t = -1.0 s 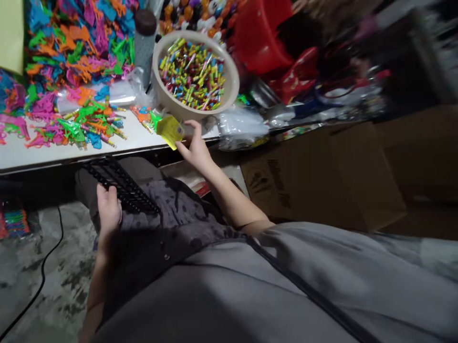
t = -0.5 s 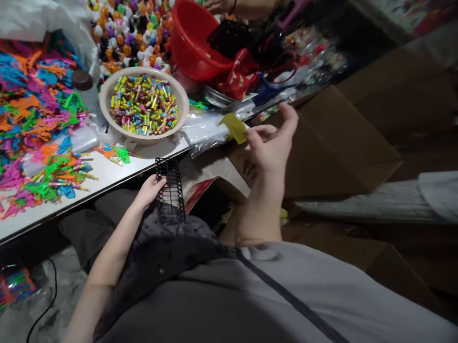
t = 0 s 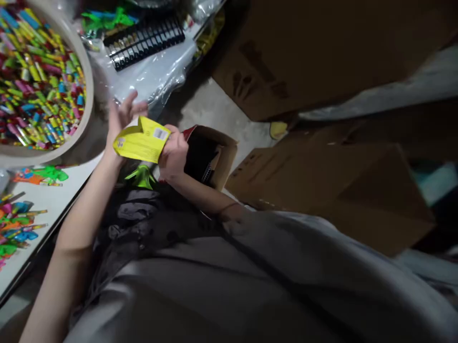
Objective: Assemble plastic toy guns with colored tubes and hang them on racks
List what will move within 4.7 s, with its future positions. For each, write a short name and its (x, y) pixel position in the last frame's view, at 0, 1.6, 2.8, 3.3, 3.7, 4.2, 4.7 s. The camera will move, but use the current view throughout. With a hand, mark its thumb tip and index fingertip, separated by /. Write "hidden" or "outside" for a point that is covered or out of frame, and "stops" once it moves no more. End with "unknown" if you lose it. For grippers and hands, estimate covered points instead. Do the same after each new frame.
yellow label card: (142, 140) (110, 212) (62, 233) (56, 203) (60, 201) (72, 247) (66, 207)
black plastic grid rack: hidden hidden (44, 228) (55, 204) (52, 204) (35, 233) (54, 206)
left hand: (108, 98)/(134, 98) (93, 218)/(98, 217) (69, 244)/(60, 243) (60, 214)/(48, 213) (60, 216)/(53, 212) (66, 240)/(66, 241) (53, 219)/(56, 219)

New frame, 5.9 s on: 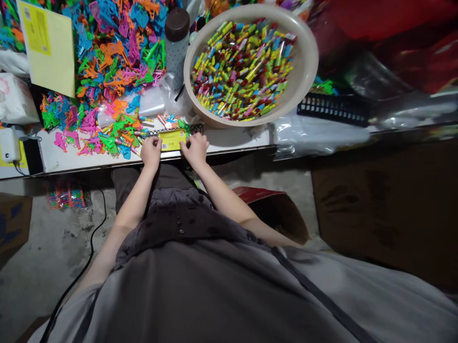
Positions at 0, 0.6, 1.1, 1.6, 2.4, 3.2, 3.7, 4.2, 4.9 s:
yellow label card: (172, 141) (173, 141) (173, 140) (176, 137) (176, 134) (180, 136) (176, 142) (173, 149) (156, 165)
black plastic grid rack: (174, 134) (175, 134) (174, 134) (172, 135) (176, 132) (180, 135) (177, 139) (174, 145) (170, 155)
left hand: (160, 140)/(160, 143) (160, 140)/(160, 142) (165, 141)/(163, 141) (172, 147)/(177, 132) (169, 145)/(166, 127) (174, 147)/(172, 132) (172, 152)/(171, 135) (167, 164)/(166, 149) (153, 185)/(157, 172)
right hand: (182, 142)/(185, 146) (182, 141)/(185, 144) (181, 142)/(185, 143) (181, 144)/(186, 139) (178, 140)/(182, 123) (184, 144)/(188, 128) (190, 146)/(190, 133) (186, 153)/(190, 136) (204, 156)/(200, 146)

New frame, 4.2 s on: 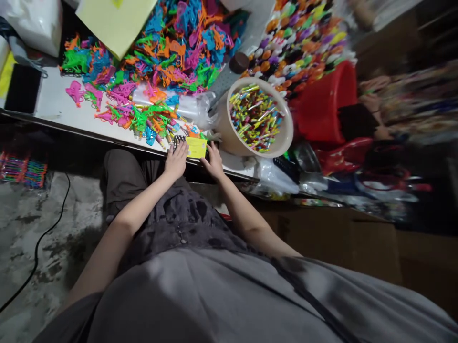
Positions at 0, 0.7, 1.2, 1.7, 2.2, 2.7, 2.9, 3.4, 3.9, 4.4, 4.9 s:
yellow label card: (196, 148) (187, 152) (115, 179) (156, 168) (171, 162) (177, 153) stops
black plastic grid rack: (195, 146) (201, 149) (112, 175) (156, 168) (172, 158) (178, 157) stops
blue toy gun: (150, 136) (150, 136) (150, 136) (150, 136) (176, 125) (168, 140) (156, 143) (174, 147) (163, 117) (165, 123) (165, 128)
orange toy gun: (190, 134) (190, 134) (190, 134) (190, 134) (190, 134) (190, 134) (190, 136) (203, 128) (188, 114) (176, 120) (173, 122)
left hand: (185, 160)/(189, 145) (183, 170)/(195, 157) (115, 191)/(100, 180) (149, 170)/(144, 161) (171, 156)/(164, 148) (175, 158)/(171, 159) (167, 160)/(163, 159) (174, 164)/(172, 164) (162, 135)/(161, 133) (158, 137)/(160, 135) (158, 139)/(159, 137)
right hand: (201, 157)/(206, 145) (223, 163)/(219, 154) (157, 132)/(157, 130) (161, 119)/(169, 122) (178, 143)/(175, 144) (175, 159)/(175, 159) (191, 151)/(192, 148) (207, 144)/(205, 144) (182, 125)/(184, 126) (173, 129)/(176, 129) (175, 129)/(175, 129)

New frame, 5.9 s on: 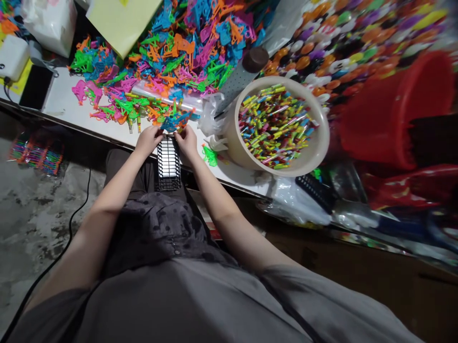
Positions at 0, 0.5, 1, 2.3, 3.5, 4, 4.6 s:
green toy gun: (210, 155) (210, 155) (210, 155) (199, 144) (179, 124) (179, 121) (181, 120)
orange toy gun: hidden hidden hidden hidden (153, 123) (155, 120) (168, 124)
right hand: (174, 132)/(177, 130) (174, 135)/(175, 131) (173, 130)/(176, 130) (192, 156)/(195, 153) (176, 134)/(180, 133) stops

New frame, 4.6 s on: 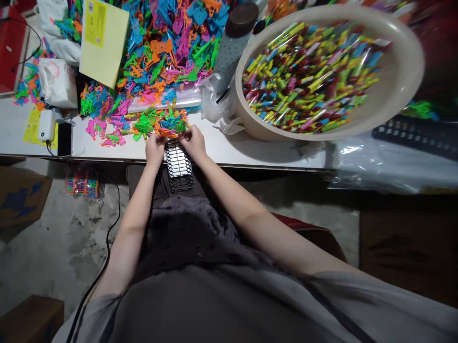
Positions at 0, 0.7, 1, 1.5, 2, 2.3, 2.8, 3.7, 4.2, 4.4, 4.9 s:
green toy gun: (145, 124) (145, 124) (145, 124) (145, 124) (145, 124) (140, 124) (126, 124) (161, 153) (155, 151) (163, 140) (169, 143)
orange and green toy gun bunch: hidden hidden hidden hidden hidden hidden hidden (192, 152) (233, 135) (221, 142) (204, 127)
left hand: (166, 141)/(162, 141) (170, 145)/(165, 146) (173, 144)/(165, 147) (171, 146)/(166, 140) (161, 140)/(157, 140) (142, 142)/(142, 137) (128, 134)/(132, 138) (167, 173)/(172, 169) (155, 158)/(150, 157) (166, 148)/(162, 146) (171, 146)/(168, 145)
right hand: (180, 137)/(185, 137) (183, 138)/(185, 138) (183, 139)/(186, 138) (182, 137)/(180, 134) (201, 146)/(197, 139) (201, 148)/(196, 145) (199, 150)/(194, 149) (173, 170)/(172, 166) (208, 151)/(214, 148) (206, 153)/(212, 149) (191, 135)/(196, 133)

